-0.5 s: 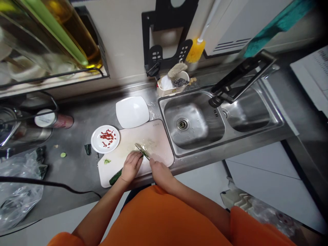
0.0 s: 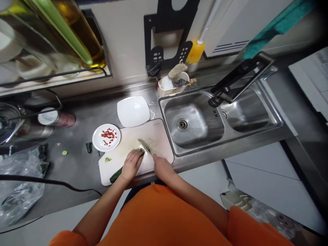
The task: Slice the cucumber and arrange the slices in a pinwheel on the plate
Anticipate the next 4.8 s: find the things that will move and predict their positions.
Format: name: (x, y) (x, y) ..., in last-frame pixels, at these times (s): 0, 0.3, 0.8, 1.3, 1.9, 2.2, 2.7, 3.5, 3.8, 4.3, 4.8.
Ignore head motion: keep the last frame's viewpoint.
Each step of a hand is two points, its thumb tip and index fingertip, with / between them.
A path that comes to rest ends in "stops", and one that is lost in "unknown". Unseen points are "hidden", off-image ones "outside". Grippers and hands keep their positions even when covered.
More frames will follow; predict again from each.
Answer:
kitchen knife: (147, 148) (147, 153) (147, 156) (147, 155) (146, 152) (144, 149) (149, 146) (148, 156) (148, 156) (146, 154) (143, 150)
right hand: (160, 163)/(154, 160) (162, 168)/(157, 165) (159, 183)/(157, 170) (160, 183)/(157, 170) (159, 169)/(154, 165) (156, 163)/(151, 161) (163, 163)/(158, 160) (161, 179)/(157, 170) (160, 180)/(157, 170) (158, 176)/(155, 167) (155, 162)/(151, 161)

